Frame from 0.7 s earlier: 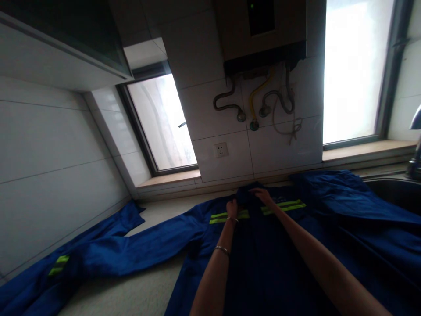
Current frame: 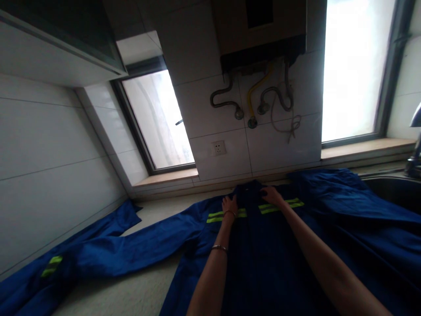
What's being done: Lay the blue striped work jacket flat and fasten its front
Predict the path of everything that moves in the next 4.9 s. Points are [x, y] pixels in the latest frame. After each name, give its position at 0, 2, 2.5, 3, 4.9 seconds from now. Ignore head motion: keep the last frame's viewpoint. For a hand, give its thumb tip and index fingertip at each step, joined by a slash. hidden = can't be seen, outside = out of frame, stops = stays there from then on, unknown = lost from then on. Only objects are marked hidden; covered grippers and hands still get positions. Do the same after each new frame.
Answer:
left hand: [235, 206]/[236, 196] [261, 206]/[258, 203] [259, 206]/[256, 201] [260, 208]/[257, 201] [263, 211]/[261, 204]

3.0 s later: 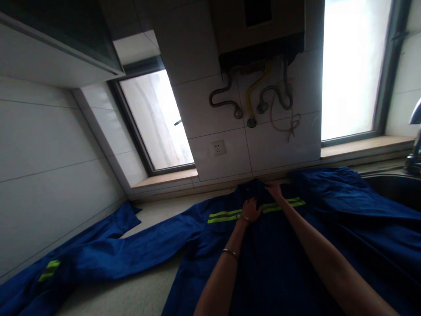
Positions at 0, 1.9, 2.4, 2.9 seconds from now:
blue striped work jacket: [258, 248] [258, 247] [257, 249] [263, 265]
left hand: [261, 207]/[258, 201] [264, 210]/[261, 203] [240, 201]/[244, 195] [213, 242]/[209, 227]

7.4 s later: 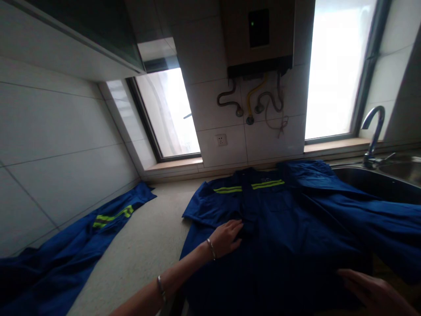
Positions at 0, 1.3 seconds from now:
left hand: [239, 241]/[246, 225] [248, 236]/[254, 231]
right hand: [345, 281]/[334, 274] [254, 214]/[254, 211]

